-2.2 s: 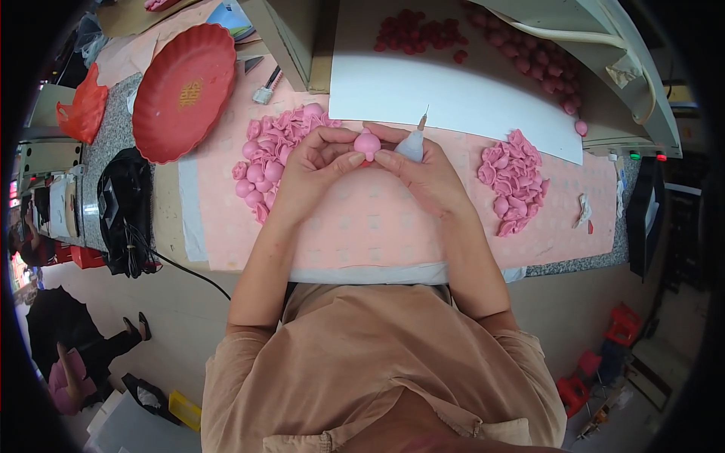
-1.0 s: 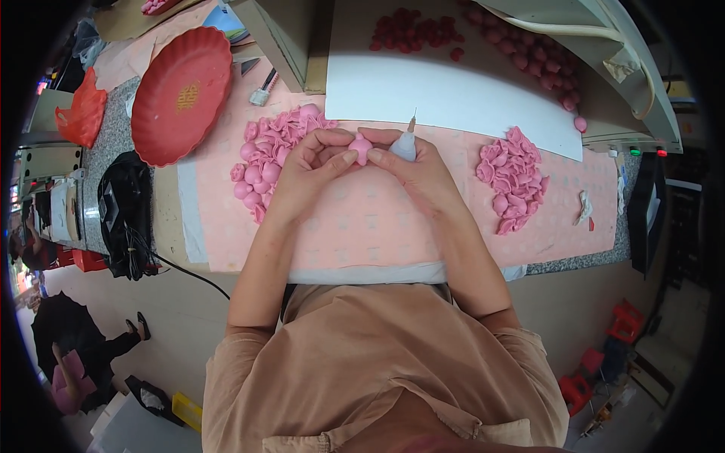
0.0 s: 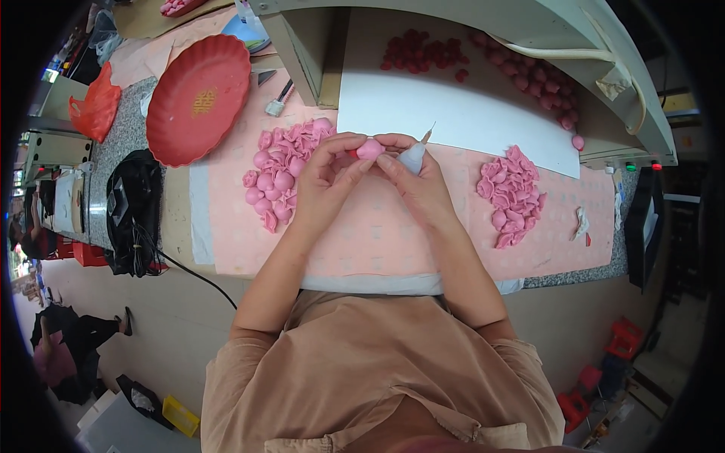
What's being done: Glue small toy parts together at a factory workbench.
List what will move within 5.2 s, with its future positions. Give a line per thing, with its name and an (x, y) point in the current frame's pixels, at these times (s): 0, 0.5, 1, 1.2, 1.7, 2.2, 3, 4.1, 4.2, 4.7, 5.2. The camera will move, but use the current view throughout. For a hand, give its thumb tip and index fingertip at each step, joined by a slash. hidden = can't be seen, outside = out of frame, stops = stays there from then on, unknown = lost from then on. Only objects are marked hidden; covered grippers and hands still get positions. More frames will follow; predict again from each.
pink round toy with red feet: (368, 149) (374, 153) (388, 149) (389, 146) (392, 147) (391, 146) (381, 156) (368, 152) stops
translucent needle-tip glue bottle: (412, 157) (405, 167) (420, 160) (421, 157) (421, 157) (421, 155) (411, 171) (404, 172) (404, 170) (398, 165) (397, 165)
left hand: (367, 164)/(362, 140) (363, 163)/(362, 150) (379, 157)/(378, 153) (378, 155)/(379, 149) (380, 154)/(383, 149) (380, 154)/(382, 148) (367, 162)/(369, 153) (360, 160)/(350, 132) (362, 161)/(352, 133) (372, 169)/(363, 138) (368, 165)/(365, 142)
right hand: (381, 159)/(377, 137) (371, 167)/(372, 146) (392, 152)/(391, 134) (393, 150)/(391, 131) (394, 150)/(393, 132) (393, 151)/(392, 132) (376, 168)/(380, 146) (372, 168)/(375, 139) (374, 165)/(374, 138) (389, 152)/(374, 137) (387, 153)/(372, 140)

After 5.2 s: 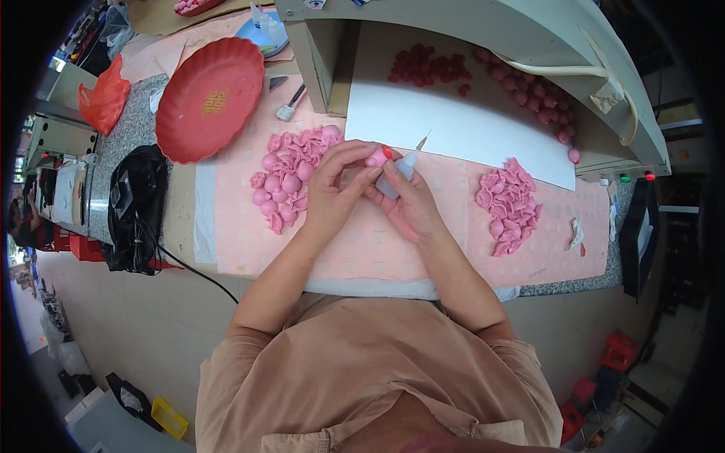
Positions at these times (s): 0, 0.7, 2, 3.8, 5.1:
pink round toy with red feet: (377, 157) (376, 157) (373, 162) (373, 160) (226, 98)
translucent needle-tip glue bottle: (400, 173) (402, 173) (405, 172) (406, 173) (422, 180)
left hand: (372, 172)/(371, 150) (369, 170)/(371, 150) (370, 176)/(369, 150) (369, 172)/(371, 142) (236, 105)/(222, 95)
right hand: (391, 162)/(377, 148) (389, 163)/(380, 141) (382, 168)/(379, 147) (385, 169)/(378, 155) (421, 158)/(397, 150)

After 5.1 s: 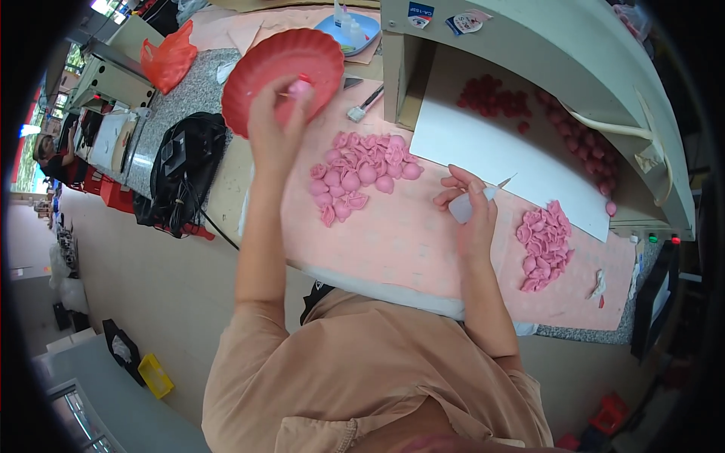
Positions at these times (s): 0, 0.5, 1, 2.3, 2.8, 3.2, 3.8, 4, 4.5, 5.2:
pink round toy with red feet: (300, 87) (278, 120) stops
translucent needle-tip glue bottle: (470, 203) (472, 205) (409, 179) (474, 188) (532, 129) (512, 139) (458, 199) (445, 205) (476, 194) (470, 196)
pink toy half shell: (412, 171) (412, 171) (405, 168) (431, 180) (433, 186) (431, 190) (432, 188) (432, 188) (433, 187) hidden
red toy feet piece: (523, 127) (523, 127) (523, 127) (523, 127) (507, 146) (491, 164) (460, 197) (454, 201) (458, 192) (450, 191)
left hand: (310, 96)/(298, 83) (205, 349)/(176, 334) outside/(107, 440) (423, 178)/(427, 169) (430, 182)/(438, 173) (426, 180)/(435, 175) (427, 181)/(429, 190) (420, 180)/(426, 184) (424, 179)/(427, 175) (431, 185)/(431, 181)
right hand: (474, 181)/(452, 170) (463, 188)/(452, 180) (404, 182)/(407, 160) (454, 199)/(464, 191) (517, 127)/(527, 125) (506, 139)/(513, 128) (438, 200)/(442, 187) (431, 204)/(435, 186) (447, 197)/(448, 180) (442, 196)/(441, 187)

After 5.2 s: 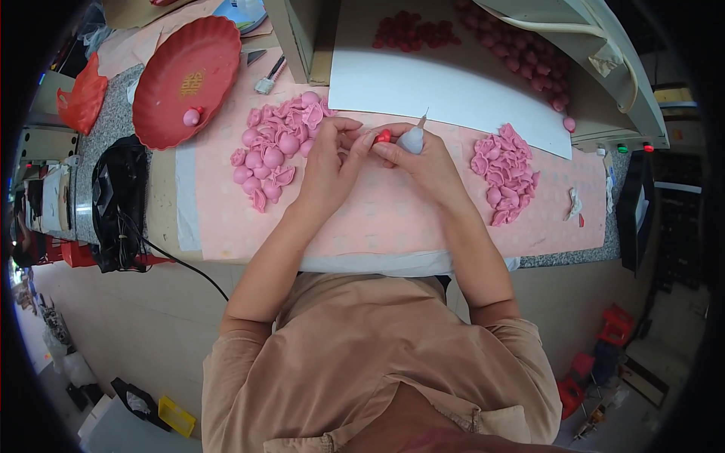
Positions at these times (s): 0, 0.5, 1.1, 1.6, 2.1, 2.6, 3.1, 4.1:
translucent needle-tip glue bottle: (411, 139) (408, 142) (408, 140) (404, 144) (410, 140) (448, 121) (431, 131) (427, 133)
pink toy half shell: hidden hidden hidden (368, 133) (330, 114) (373, 136) stops
red toy feet piece: (384, 137) (382, 139) (382, 137) (392, 132) (344, 125) (367, 135) stops
left hand: (364, 137)/(364, 133) (366, 141)/(359, 141) (368, 140)/(359, 144) (363, 141)/(358, 137) (311, 114)/(330, 100) (350, 130)/(373, 121) (350, 131)/(374, 126) (352, 130)/(379, 129)
right hand: (380, 146)/(377, 137) (377, 148)/(373, 142) (378, 146)/(374, 143) (380, 140)/(368, 138) (387, 147)/(389, 139) (442, 121)/(443, 118) (416, 131)/(429, 129) (410, 134)/(426, 131)

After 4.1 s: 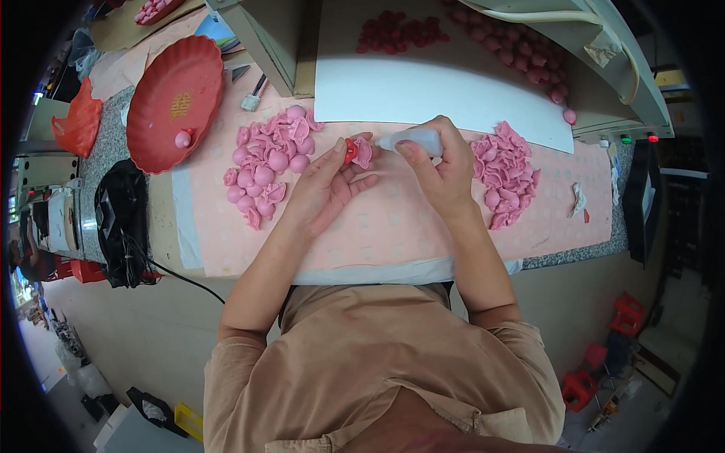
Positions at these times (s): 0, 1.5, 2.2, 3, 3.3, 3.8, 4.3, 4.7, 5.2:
pink toy half shell: (361, 152) (359, 150) (356, 140) (351, 132) stops
left hand: (339, 142)/(368, 138) (333, 140)/(365, 138) (331, 140)/(352, 127) (334, 145)/(348, 123) stops

